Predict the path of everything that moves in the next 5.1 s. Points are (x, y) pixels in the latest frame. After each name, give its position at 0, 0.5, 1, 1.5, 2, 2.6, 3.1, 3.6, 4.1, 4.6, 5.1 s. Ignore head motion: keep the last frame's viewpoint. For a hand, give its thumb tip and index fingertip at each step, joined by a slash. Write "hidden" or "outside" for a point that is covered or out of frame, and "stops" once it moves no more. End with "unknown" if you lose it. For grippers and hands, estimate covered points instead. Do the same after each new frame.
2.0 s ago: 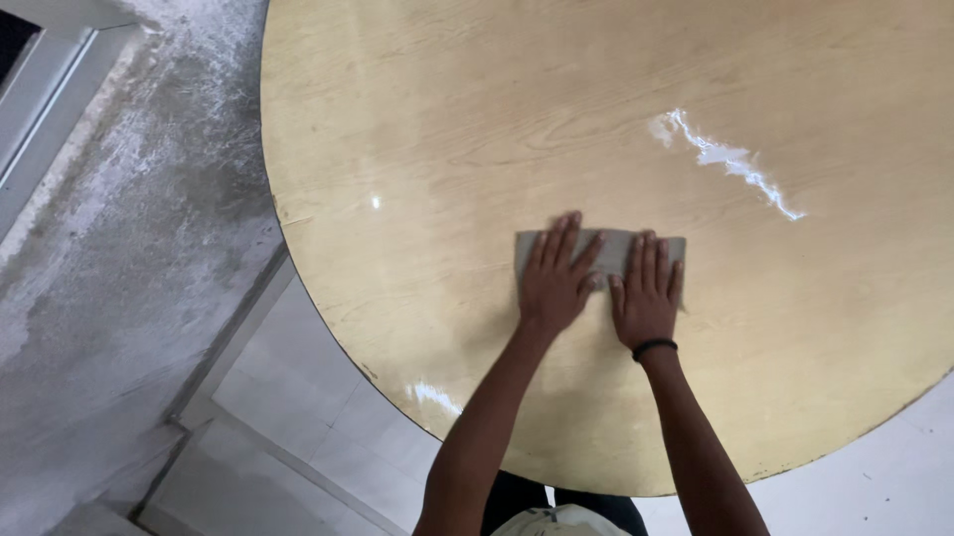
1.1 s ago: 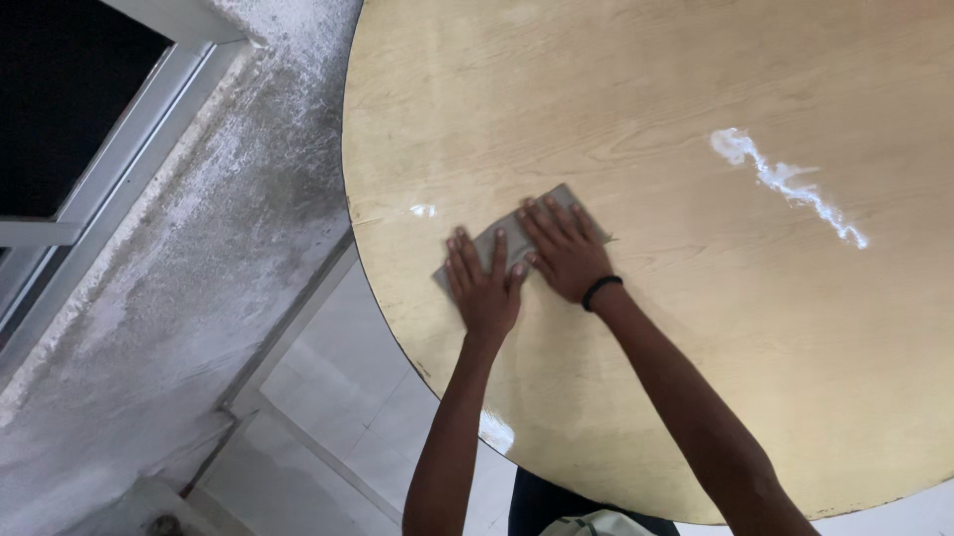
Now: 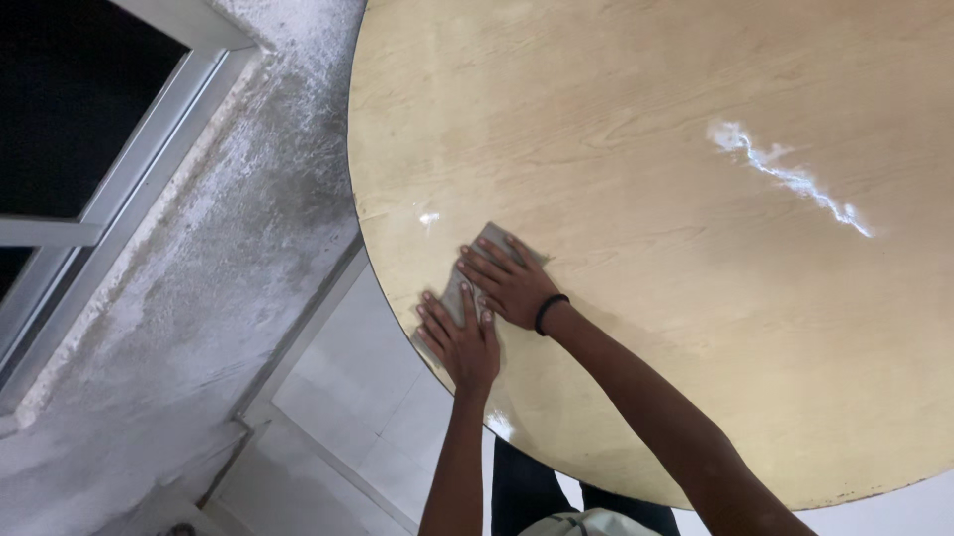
folded grey cleaning cloth: (477, 293) (624, 187) (513, 306) (506, 152) (535, 302) (483, 129) (460, 277) (423, 148) (539, 169) (412, 93) (540, 63)
left hand: (489, 312)/(466, 284) (630, 200)/(629, 156) (513, 332)/(509, 298) (515, 171)/(501, 131) (533, 330)/(538, 291) (497, 158)/(483, 113) (462, 304)/(464, 261) (435, 173)/(422, 130) (526, 194)/(550, 152) (414, 115)/(403, 71) (523, 84)/(546, 34)
right hand: (482, 300)/(462, 260) (635, 205)/(653, 164) (517, 327)/(529, 282) (517, 170)/(520, 124) (534, 316)/(563, 275) (497, 143)/(504, 101) (466, 296)/(493, 257) (433, 170)/(436, 128) (533, 197)/(572, 169) (420, 104)/(431, 59) (540, 85)/(579, 56)

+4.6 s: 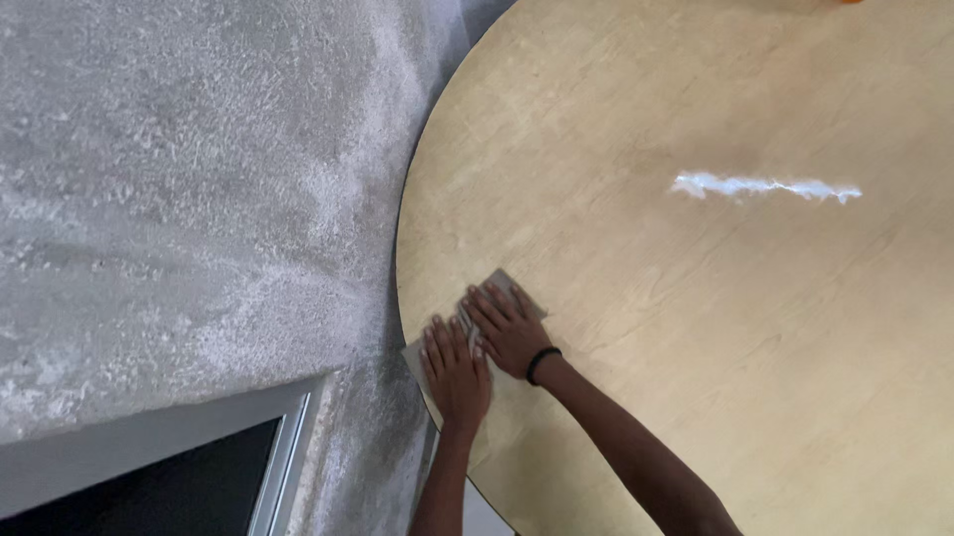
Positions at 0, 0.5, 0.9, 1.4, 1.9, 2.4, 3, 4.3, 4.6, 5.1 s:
folded grey cleaning cloth: (470, 332) (565, 255) (454, 268) (552, 194) (470, 131) (531, 233) (546, 239) (475, 360) (544, 305) (533, 425)
left hand: (479, 349)/(453, 319) (561, 280)/(559, 233) (481, 289)/(445, 260) (554, 214)/(550, 169) (489, 157)/(454, 126) (536, 260)/(524, 214) (548, 265)/(542, 224) (481, 384)/(468, 341) (563, 338)/(547, 288) (535, 461)/(529, 410)
right hand: (480, 337)/(471, 297) (575, 271)/(595, 233) (463, 277)/(444, 244) (561, 211)/(577, 174) (486, 137)/(475, 102) (537, 258)/(549, 213) (553, 261)/(567, 219) (482, 382)/(485, 340) (546, 326)/(559, 285) (526, 452)/(542, 410)

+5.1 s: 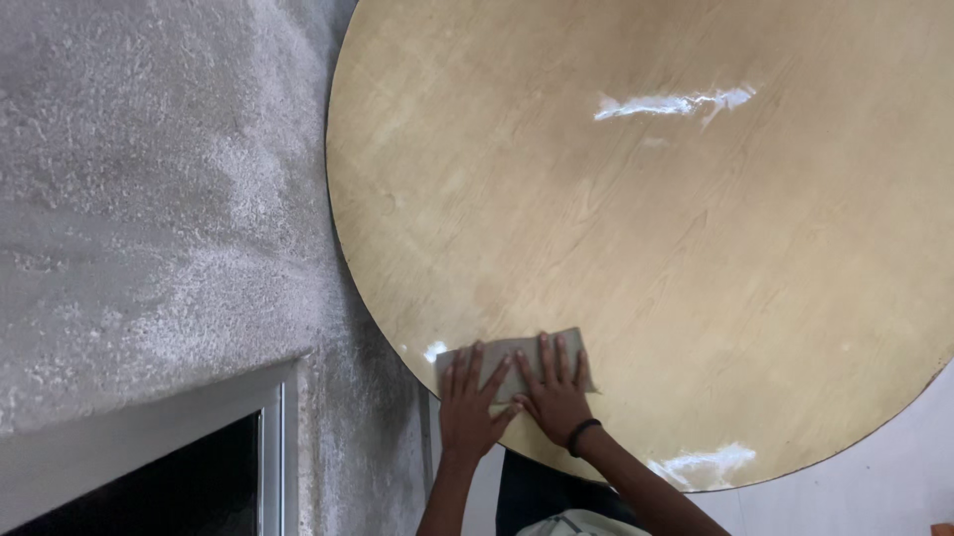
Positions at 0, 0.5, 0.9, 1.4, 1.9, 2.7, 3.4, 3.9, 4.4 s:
folded grey cleaning cloth: (513, 366) (553, 263) (555, 393) (498, 287) (657, 322) (620, 220) (611, 283) (774, 316) (697, 256)
left hand: (523, 398)/(506, 352) (570, 288)/(551, 243) (565, 421)/(552, 374) (518, 301)/(485, 271) (680, 358)/(661, 302) (647, 240)/(620, 201) (629, 303)/(603, 270) (794, 354)/(778, 307) (718, 278)/(696, 244)
right hand: (513, 395)/(518, 350) (561, 283)/(566, 245) (553, 415)/(568, 374) (509, 305)/(498, 269) (652, 353)/(669, 311) (632, 244)/(628, 207) (623, 303)/(610, 268) (781, 337)/(783, 296) (707, 277)/(699, 241)

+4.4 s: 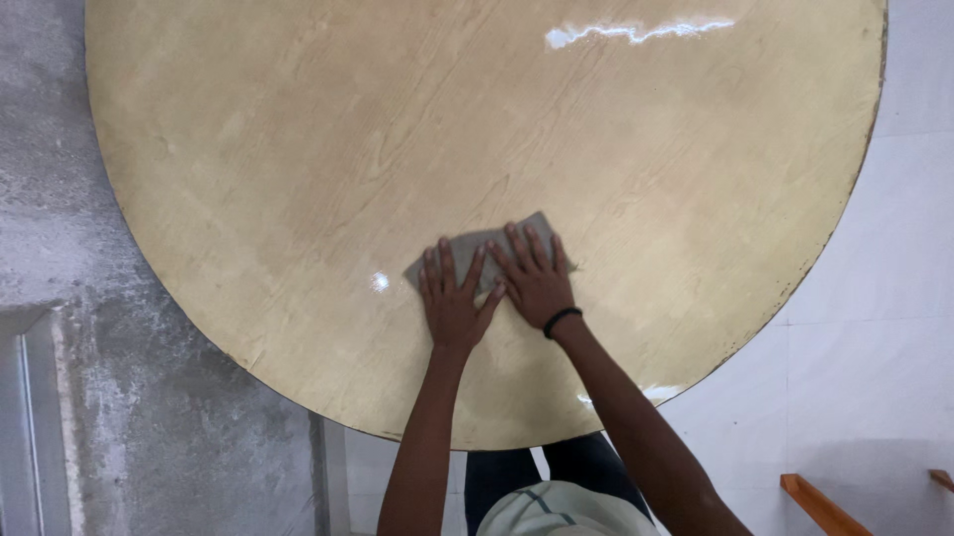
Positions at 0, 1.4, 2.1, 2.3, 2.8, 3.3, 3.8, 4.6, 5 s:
folded grey cleaning cloth: (486, 259) (628, 361) (481, 297) (590, 283) (581, 396) (618, 184) (637, 362) (682, 194) (605, 250)
left hand: (502, 285)/(481, 248) (636, 410)/(629, 361) (501, 312)/(472, 279) (610, 316)/(587, 271) (602, 429)/(572, 395) (644, 216)/(610, 177) (649, 399)/(627, 364) (704, 237)/(677, 197) (628, 278)/(596, 247)
right hand: (498, 281)/(492, 243) (629, 379)/(647, 333) (482, 313)/(482, 269) (593, 301)/(603, 256) (584, 417)/(570, 371) (622, 202)/(613, 158) (650, 381)/(628, 345) (693, 211)/(676, 176) (618, 266)/(598, 230)

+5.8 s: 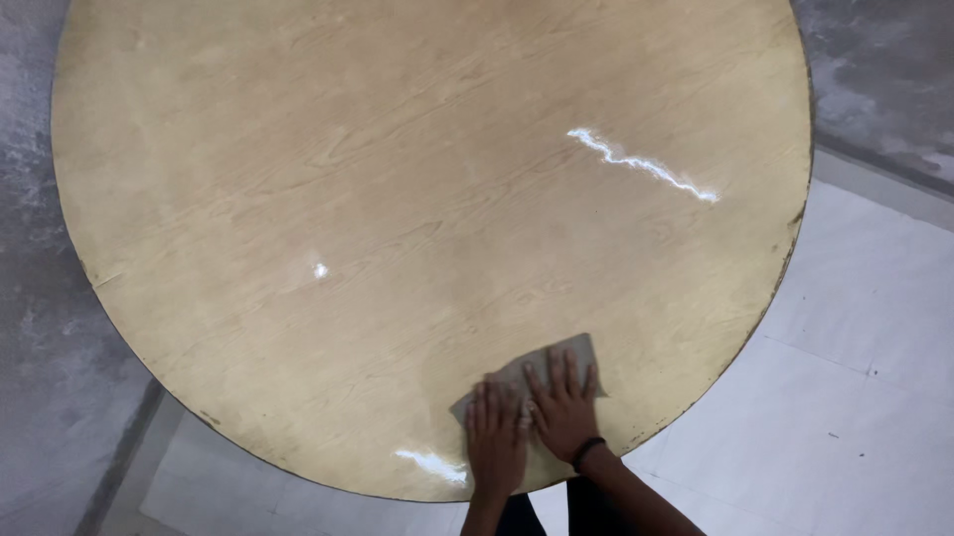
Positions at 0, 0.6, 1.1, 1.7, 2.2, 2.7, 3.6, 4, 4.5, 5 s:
folded grey cleaning cloth: (529, 389) (619, 221) (555, 383) (641, 213) (666, 363) (595, 299) (656, 350) (696, 221) (713, 322) (608, 171)
left hand: (523, 418)/(510, 383) (625, 239)/(605, 199) (571, 405)/(532, 385) (651, 238)/(630, 198) (678, 390)/(649, 359) (615, 314)/(576, 294) (680, 359)/(634, 359) (722, 239)/(685, 219) (742, 341)/(700, 333) (637, 176)/(602, 159)
right hand: (529, 406)/(529, 368) (630, 237)/(624, 202) (573, 404)/(546, 375) (653, 229)/(645, 193) (672, 385)/(659, 342) (614, 310)/(591, 280) (681, 360)/(645, 346) (713, 238)/(687, 206) (750, 339)/(703, 325) (633, 181)/(602, 144)

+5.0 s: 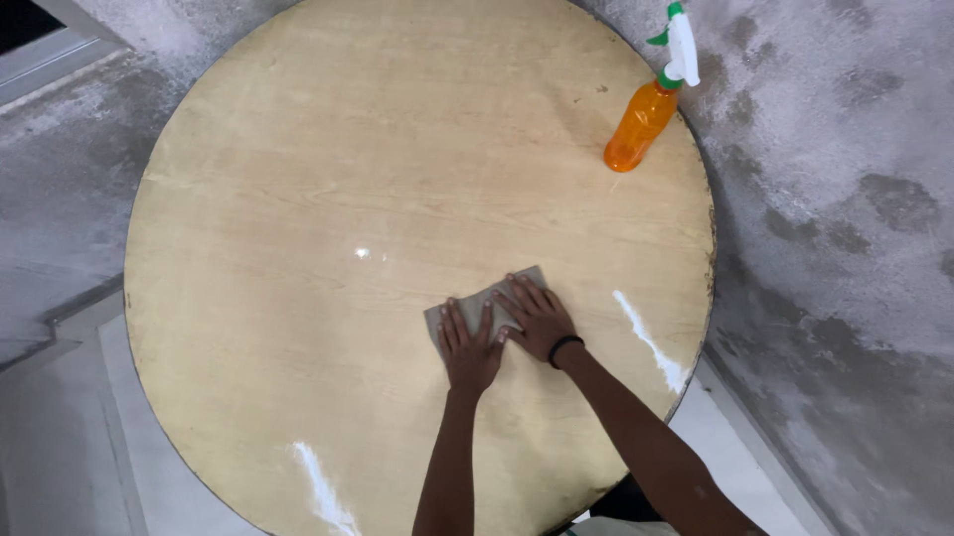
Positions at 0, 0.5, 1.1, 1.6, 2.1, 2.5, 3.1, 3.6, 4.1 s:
folded grey cleaning cloth: (487, 313) (527, 421) (464, 363) (589, 284) (548, 434) (582, 260) (621, 376) (485, 310) (585, 375)
left hand: (506, 332)/(487, 301) (536, 454)/(517, 419) (483, 381)/(453, 362) (602, 307)/(585, 270) (566, 460)/(542, 430) (604, 272)/(585, 243) (641, 406)/(627, 367) (485, 319)/(465, 300) (597, 390)/(575, 352)
right hand: (502, 333)/(498, 291) (531, 454)/(524, 399) (482, 388)/(457, 349) (603, 299)/(600, 262) (562, 459)/(535, 420) (602, 274)/(592, 239) (640, 394)/(626, 352) (498, 331)/(485, 294) (613, 397)/(592, 362)

